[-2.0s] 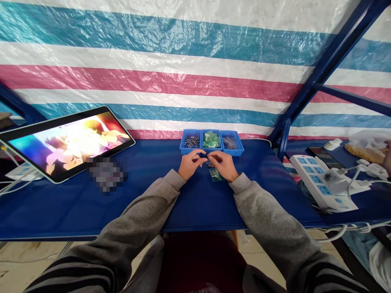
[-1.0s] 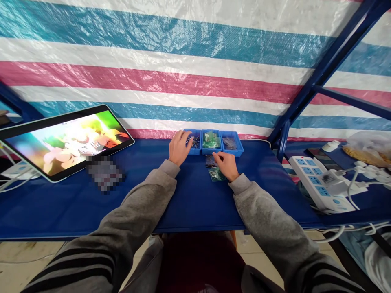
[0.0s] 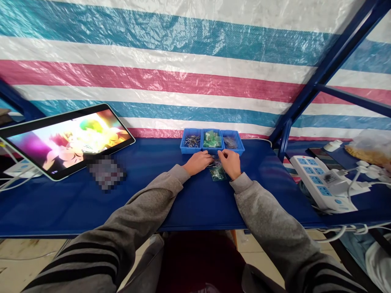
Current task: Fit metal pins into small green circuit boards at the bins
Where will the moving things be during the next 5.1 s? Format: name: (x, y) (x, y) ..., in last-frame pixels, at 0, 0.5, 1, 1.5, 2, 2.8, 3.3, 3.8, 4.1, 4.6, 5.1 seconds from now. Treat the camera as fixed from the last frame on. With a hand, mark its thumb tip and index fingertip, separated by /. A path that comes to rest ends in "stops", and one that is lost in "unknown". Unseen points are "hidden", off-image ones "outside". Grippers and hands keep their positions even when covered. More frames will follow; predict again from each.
small clear plastic bag: (216, 161) (212, 161) (207, 159) (205, 158) (207, 159) (219, 168) stops
small bag of green circuit boards: (218, 173) (218, 173) (218, 173) (218, 173) (218, 173) (218, 173) (216, 170) (214, 164) (207, 153) stops
right hand: (218, 151)/(222, 160) (217, 149)/(217, 157) (207, 158)/(210, 162) (210, 156)/(208, 157) (211, 157)/(206, 156) (227, 145)/(226, 144) (221, 152)/(219, 152) (220, 150)/(217, 151) (210, 155)/(212, 150) stops

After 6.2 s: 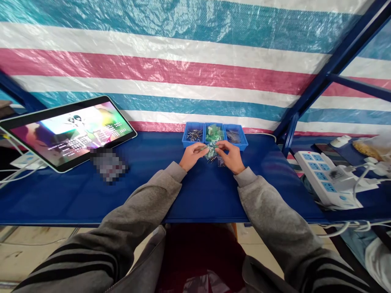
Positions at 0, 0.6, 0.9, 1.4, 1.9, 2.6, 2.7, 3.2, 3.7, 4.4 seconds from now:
small clear plastic bag: (221, 163) (221, 163) (221, 163) (221, 163) (221, 163) (221, 163) (221, 163) (218, 158) (210, 152) (210, 149)
small bag of green circuit boards: (211, 149) (210, 153) (209, 151) (208, 152) (216, 129) stops
right hand: (215, 148)/(215, 147) (216, 148)/(214, 145) (214, 150)/(213, 152) (210, 152)/(213, 152) (224, 124)/(221, 123) (221, 137)/(220, 134) (220, 153)/(221, 149) (218, 155)/(218, 154) (215, 148)/(211, 145) (214, 149)/(210, 143)

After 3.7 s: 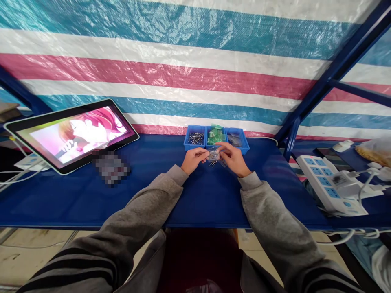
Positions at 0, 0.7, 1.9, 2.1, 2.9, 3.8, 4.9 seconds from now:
small clear plastic bag: (213, 156) (212, 154) (212, 156) (214, 154) (226, 160) (212, 157) (213, 157)
left hand: (211, 153)/(208, 156) (209, 152)/(206, 150) (210, 152)/(208, 154) (209, 150)/(207, 155) (212, 161)/(209, 161) (210, 158)/(210, 161) (210, 153)/(209, 154)
right hand: (217, 151)/(213, 149) (215, 153)/(212, 146) (213, 154)/(213, 154) (215, 154)/(211, 147) (225, 146)/(226, 145) (214, 157)/(213, 156) (214, 151)/(215, 157)

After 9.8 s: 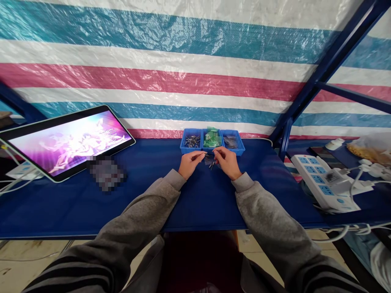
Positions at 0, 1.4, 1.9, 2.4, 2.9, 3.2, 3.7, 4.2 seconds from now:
left hand: (206, 154)/(206, 154) (205, 154)/(204, 156) (196, 137)/(197, 137) (213, 169)/(207, 168) (208, 167)/(207, 168) (206, 166)/(206, 167) (207, 164)/(206, 166) (208, 162)/(207, 164)
right hand: (214, 152)/(212, 153) (207, 156)/(208, 160) (214, 154)/(212, 156) (217, 157)/(216, 158) (217, 159)/(215, 160) (214, 165)/(212, 163) (214, 164)/(211, 161) (213, 160)/(211, 159)

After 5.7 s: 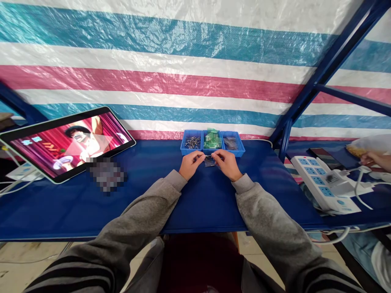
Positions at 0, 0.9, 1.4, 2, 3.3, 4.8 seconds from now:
small clear plastic bag: (210, 161) (209, 162) (209, 161) (209, 160) (208, 161) (220, 165)
right hand: (211, 154)/(212, 158) (210, 157)/(210, 159) (210, 156)/(210, 159) (214, 153)/(213, 156) (207, 160)/(207, 162) (217, 145)/(215, 147)

